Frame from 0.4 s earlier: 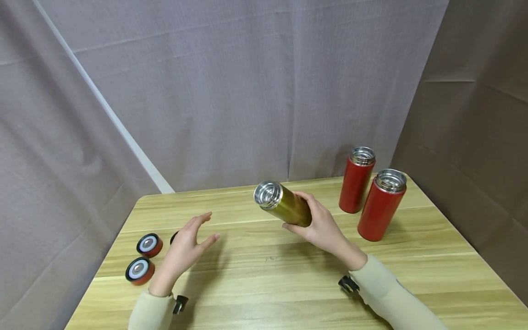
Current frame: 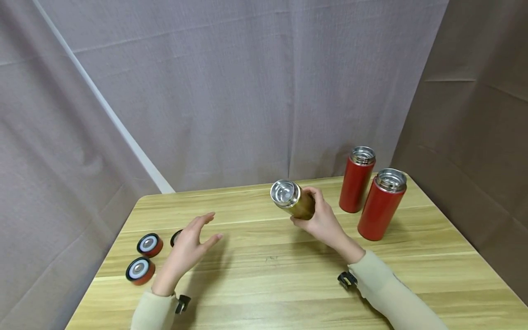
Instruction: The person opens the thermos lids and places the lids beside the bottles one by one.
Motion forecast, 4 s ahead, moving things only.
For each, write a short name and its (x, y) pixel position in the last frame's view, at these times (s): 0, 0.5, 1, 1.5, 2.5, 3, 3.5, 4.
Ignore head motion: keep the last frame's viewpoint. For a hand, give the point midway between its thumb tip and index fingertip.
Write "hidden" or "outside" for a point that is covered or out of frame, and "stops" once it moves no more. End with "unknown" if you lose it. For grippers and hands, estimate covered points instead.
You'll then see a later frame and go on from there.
gold thermos bottle: (295, 201) (304, 198) (309, 197) (310, 197) (321, 199) stops
left hand: (228, 224) (231, 224) (234, 225) (236, 226) stops
right hand: (306, 205) (313, 202) (318, 203) (319, 202) (328, 197) stops

